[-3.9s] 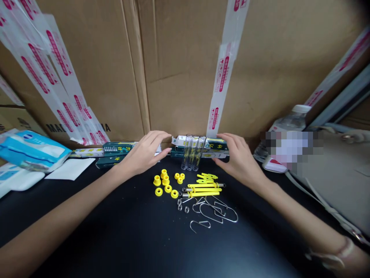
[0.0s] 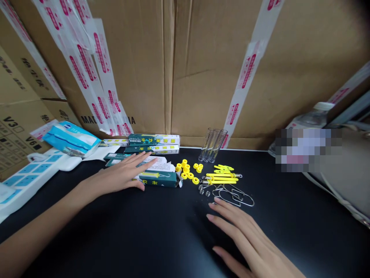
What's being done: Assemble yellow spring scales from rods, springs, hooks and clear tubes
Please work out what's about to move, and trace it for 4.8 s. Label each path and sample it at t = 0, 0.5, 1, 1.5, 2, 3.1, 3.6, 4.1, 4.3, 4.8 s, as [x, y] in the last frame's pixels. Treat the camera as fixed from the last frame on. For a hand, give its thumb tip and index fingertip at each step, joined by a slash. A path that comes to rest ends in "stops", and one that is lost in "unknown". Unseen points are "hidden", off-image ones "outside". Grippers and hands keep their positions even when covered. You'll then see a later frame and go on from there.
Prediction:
left hand: [145, 186]/[157, 160] [159, 185]/[167, 166] [155, 181]/[163, 162] [157, 178]/[166, 161] [161, 178]/[172, 163] [162, 192]/[171, 166] [163, 190]/[171, 165] [175, 189]/[183, 188] [195, 196]/[203, 192] [180, 184]/[188, 180]
right hand: [221, 245]/[208, 220] [222, 169]/[216, 167] [218, 192]/[211, 193] stops

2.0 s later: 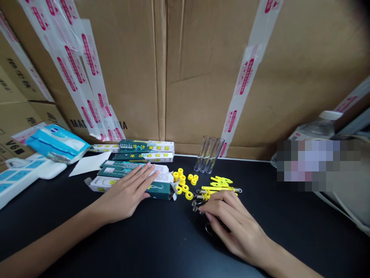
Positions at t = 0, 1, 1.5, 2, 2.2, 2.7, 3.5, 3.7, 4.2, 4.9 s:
yellow rod with spring: [206, 196] [206, 196] [206, 196] [206, 196] [206, 196] [214, 199] [221, 202] [210, 229] [196, 226] [199, 221]
left hand: [149, 191]/[161, 174] [147, 209]/[159, 179] [149, 207]/[160, 177] [161, 207]/[170, 206] [185, 217]/[194, 213] [168, 200]/[178, 195] [187, 226]/[192, 204] [205, 244]/[201, 208] [182, 217]/[189, 222] [183, 215]/[187, 220]

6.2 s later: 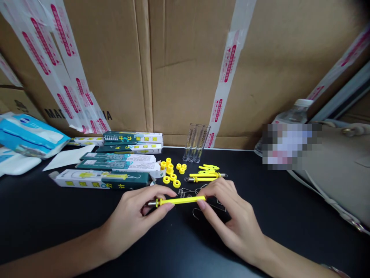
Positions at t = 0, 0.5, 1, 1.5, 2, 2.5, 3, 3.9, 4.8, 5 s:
yellow rod with spring: [178, 201] [181, 208] [181, 206] [184, 211] [179, 204] [180, 205] [191, 218] [224, 185] [209, 195] [208, 195]
yellow ring cap: [166, 180] [166, 180] [166, 180] [166, 180] [166, 180] [166, 180] [166, 180] [169, 192] [174, 210] [173, 208]
left hand: [169, 202]/[175, 199] [170, 209]/[169, 218] [170, 207]/[166, 220] [171, 211]/[171, 221] [162, 201]/[168, 210] [162, 202]/[170, 207] [178, 213]/[177, 212] [168, 195]/[172, 192] [181, 218]/[182, 209] [181, 219]/[181, 207]
right hand: [202, 201]/[199, 203] [206, 205]/[207, 215] [201, 204]/[201, 203] [201, 210]/[199, 215] [199, 206]/[194, 206] [200, 207]/[194, 207] [183, 220]/[181, 213] [230, 176]/[216, 181] [215, 188]/[203, 194] [213, 187]/[201, 193]

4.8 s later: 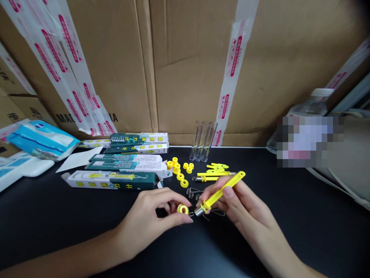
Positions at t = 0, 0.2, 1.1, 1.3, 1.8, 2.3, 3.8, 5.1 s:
yellow rod with spring: [220, 193] [219, 193] [193, 210] [195, 213] [202, 211] [202, 215] [192, 215] [189, 199]
yellow ring cap: [183, 210] [182, 208] [177, 205] [179, 210] [182, 206] [181, 212] hidden [170, 202]
left hand: [190, 218]/[191, 209] [191, 219]/[190, 206] [189, 220]/[179, 202] [193, 231]/[181, 209] [188, 217]/[190, 203] [188, 227]/[188, 213] [186, 219]/[184, 220] [181, 208]/[183, 201]
right hand: [226, 187]/[213, 192] [224, 185]/[211, 191] [199, 214]/[189, 209] [196, 218]/[189, 214] [197, 218]/[199, 215] [196, 221]/[197, 219] [200, 220]/[187, 209] [208, 202]/[207, 198]

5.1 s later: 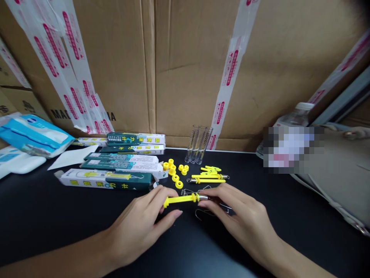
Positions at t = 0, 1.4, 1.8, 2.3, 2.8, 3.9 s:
yellow rod with spring: [184, 199] [163, 183] [155, 180] [156, 185] [159, 193] [162, 197]
yellow ring cap: [166, 202] hidden [159, 193] [165, 194] [172, 200] [174, 205]
metal wire hook: [194, 191] [194, 191] [197, 193] [194, 195] [197, 212] [192, 211]
left hand: [176, 208]/[178, 202] [166, 185]/[168, 194] [161, 180]/[162, 186] [169, 187]/[163, 184] [173, 199]/[167, 198] [176, 204]/[169, 202]
right hand: [202, 202]/[201, 199] [204, 195]/[195, 191] [203, 190]/[200, 195] [203, 201]/[193, 198] [200, 213]/[197, 221] [187, 214]/[186, 229]

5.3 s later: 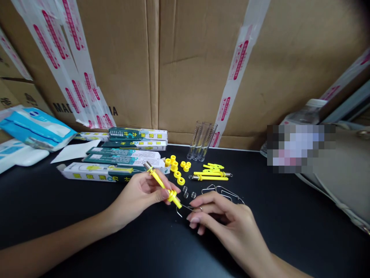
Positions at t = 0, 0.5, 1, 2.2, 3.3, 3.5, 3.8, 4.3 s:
yellow rod with spring: [163, 186] [166, 200] [161, 205] [170, 212] [166, 205] [169, 207] [166, 205] [165, 205]
yellow ring cap: [172, 197] [176, 212] [178, 209] [176, 211] [173, 206] [171, 208] [170, 207] [169, 206]
metal wire hook: [186, 209] [183, 221] [191, 206] [190, 205] [183, 208] [185, 211] [182, 208] [181, 209]
left hand: [178, 190]/[169, 191] [182, 210]/[172, 205] [180, 221]/[167, 214] [186, 218]/[187, 209] [181, 209]/[181, 213] [185, 221]/[182, 218] [185, 218]/[180, 215] [183, 210]/[178, 213]
right hand: [191, 212]/[191, 209] [186, 214]/[187, 214] [184, 219]/[187, 203] [188, 219]/[181, 197] [184, 218]/[187, 210] [184, 219]/[185, 215] [182, 216]/[188, 226] [179, 217]/[185, 225]

